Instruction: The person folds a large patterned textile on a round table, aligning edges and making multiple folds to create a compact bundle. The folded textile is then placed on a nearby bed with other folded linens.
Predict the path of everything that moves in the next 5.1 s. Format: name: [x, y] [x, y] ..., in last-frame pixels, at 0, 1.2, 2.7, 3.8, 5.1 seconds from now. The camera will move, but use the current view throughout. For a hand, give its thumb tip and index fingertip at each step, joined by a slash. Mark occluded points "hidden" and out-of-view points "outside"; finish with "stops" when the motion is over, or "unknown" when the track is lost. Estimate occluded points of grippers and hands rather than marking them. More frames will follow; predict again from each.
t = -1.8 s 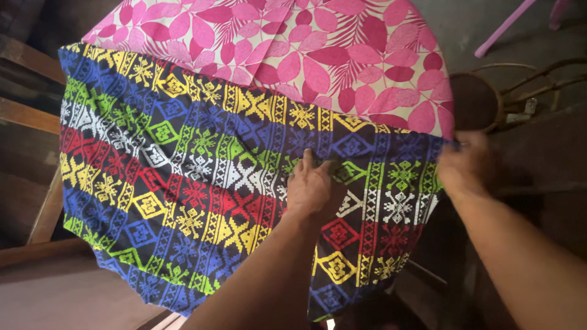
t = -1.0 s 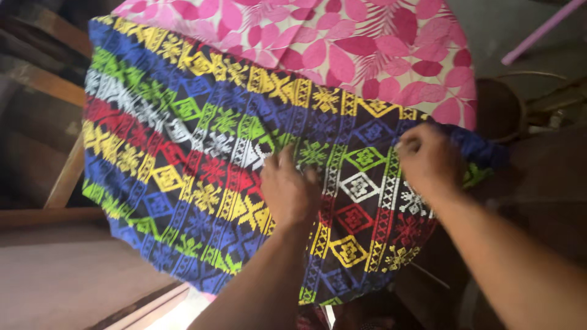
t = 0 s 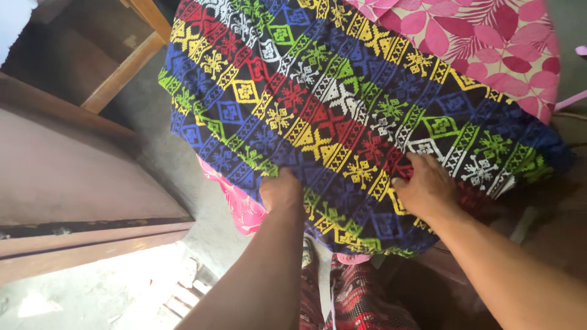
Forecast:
multicolored patterned textile: [335, 115] [352, 132] [356, 120] [339, 119] [285, 78]
left hand: [283, 165]/[277, 180] [318, 196]/[331, 200] [294, 179]/[296, 183] [259, 174]/[261, 180] [187, 123]/[194, 132]
right hand: [396, 182]/[411, 156] [445, 232]/[427, 219] [362, 230]/[366, 202] [353, 199]/[357, 187] [268, 149]/[271, 134]

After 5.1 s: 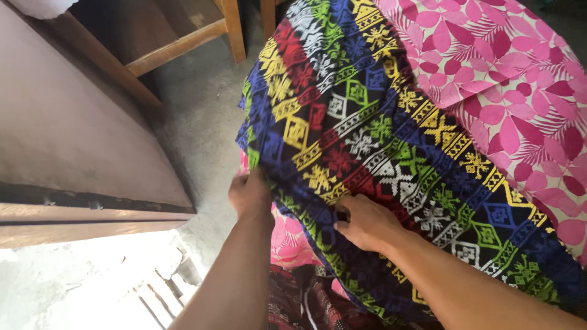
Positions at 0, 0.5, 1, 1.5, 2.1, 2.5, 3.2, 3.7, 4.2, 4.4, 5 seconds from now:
multicolored patterned textile: [376, 160] [367, 152] [359, 112] [368, 76] [368, 30] [385, 28] [422, 3] [415, 4] outside [422, 5] outside
left hand: [262, 165]/[262, 172] [256, 159]/[258, 168] [259, 105]/[256, 111] [254, 98]/[249, 103] outside outside outside outside outside outside outside
right hand: [337, 225]/[340, 206] [332, 210]/[339, 203] [328, 163]/[336, 161] [296, 83]/[305, 87] outside/[324, 8] outside/[334, 5] [369, 9]/[366, 18] [359, 20]/[354, 26] outside outside [338, 31]/[331, 49]

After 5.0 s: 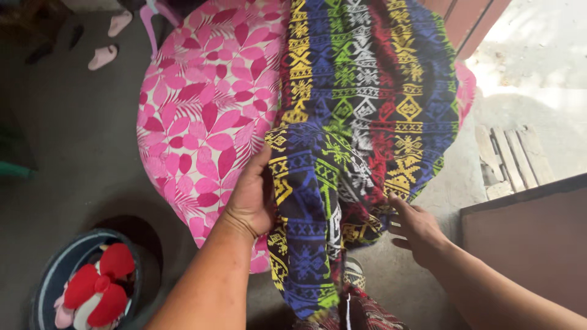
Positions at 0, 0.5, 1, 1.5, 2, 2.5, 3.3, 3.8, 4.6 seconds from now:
multicolored patterned textile: [362, 124] [365, 125] [369, 136] [372, 144] [371, 120] [363, 103] [360, 105] [362, 99] [362, 88]
left hand: [269, 150]/[297, 154] [251, 137]/[258, 144] [282, 178]/[268, 171] [285, 169]/[282, 171] [280, 122]/[291, 129] [271, 144]/[244, 133] [277, 149]/[256, 143] [293, 122]/[293, 119] [304, 158]/[295, 158]
right hand: [394, 198]/[390, 206] [414, 200]/[416, 205] [426, 203]/[424, 207] [439, 188]/[439, 193] [449, 147]/[454, 148] [379, 160]/[386, 174] [427, 165]/[428, 173] [413, 161]/[421, 176] [365, 173]/[372, 185]

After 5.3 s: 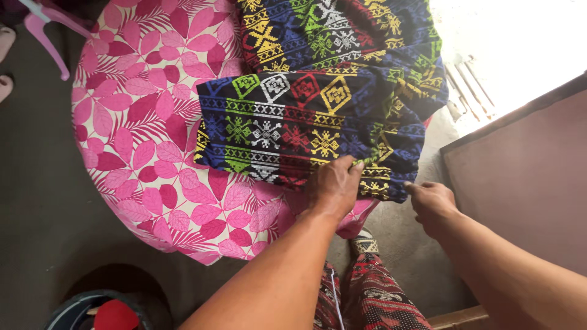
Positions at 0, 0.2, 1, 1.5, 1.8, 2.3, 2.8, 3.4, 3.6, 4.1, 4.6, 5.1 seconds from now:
multicolored patterned textile: [326, 87] [327, 87] [326, 81] [328, 74] [335, 68] [335, 64] [334, 63] [339, 71] [319, 77] [317, 112] [305, 125] [308, 161]
left hand: [361, 164]/[354, 169] [375, 158]/[369, 159] [249, 166]/[232, 167] [235, 149]/[232, 153] [225, 127]/[239, 125] [261, 128]/[237, 119] [267, 138]/[235, 132] [188, 149]/[181, 150] [166, 164]/[165, 160] [135, 218]/[165, 222] [230, 225]/[300, 238] [253, 274]/[267, 277]
right hand: [405, 184]/[413, 191] [405, 185]/[408, 191] [400, 179]/[392, 179] [389, 172]/[393, 185] [428, 125]/[420, 120] [415, 114]/[403, 111] [420, 105]/[410, 110] [410, 154]/[405, 160] [399, 181]/[395, 188] [321, 185]/[303, 191] [301, 215]/[284, 220] outside/[287, 327]

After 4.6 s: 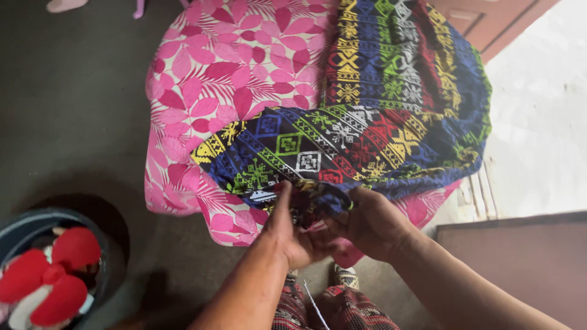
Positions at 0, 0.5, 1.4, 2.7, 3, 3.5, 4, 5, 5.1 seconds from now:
multicolored patterned textile: [376, 119] [364, 150] [331, 198] [296, 189] [322, 174] [364, 142] [355, 108] [361, 88] [362, 86]
left hand: [283, 181]/[335, 212] [280, 232]/[288, 242] outside [239, 303]/[215, 294] [197, 283]/[142, 307] [236, 190]/[241, 193] [261, 29]/[259, 22] [231, 114]/[233, 133] [231, 105]/[224, 122]
right hand: [347, 189]/[330, 190] [310, 285]/[303, 280] outside [304, 231]/[305, 214] [330, 231]/[335, 213] [406, 181]/[397, 191] [429, 54]/[421, 62] [458, 178]/[454, 194] [471, 187]/[467, 202]

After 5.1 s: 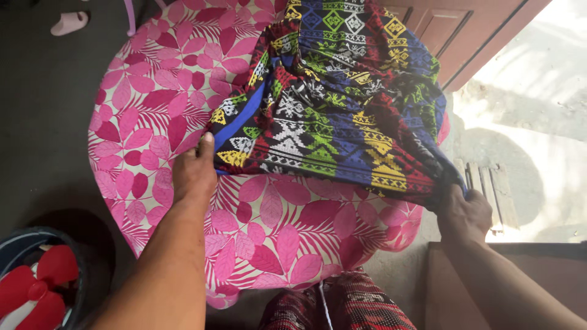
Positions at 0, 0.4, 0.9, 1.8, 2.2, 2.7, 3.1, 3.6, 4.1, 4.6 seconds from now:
multicolored patterned textile: [335, 101] [340, 104] [361, 109] [321, 111] [324, 114] [349, 113] [352, 118] [358, 112] [352, 102] [344, 105]
left hand: [208, 136]/[205, 150] [245, 177]/[218, 178] [276, 171]/[266, 183] [199, 165]/[194, 172] [217, 162]/[186, 142] [281, 110]/[260, 83] [277, 86]/[272, 90] [295, 80]/[298, 53] [276, 25]/[274, 17] [256, 87]/[241, 73]
right hand: [453, 187]/[452, 200] [421, 205]/[421, 220] [422, 191]/[420, 193] [352, 220]/[352, 227] [364, 197]/[381, 213] [392, 139]/[413, 138] [425, 135]/[426, 145] [418, 128]/[439, 107] [429, 78]/[436, 80] [405, 132]/[430, 115]

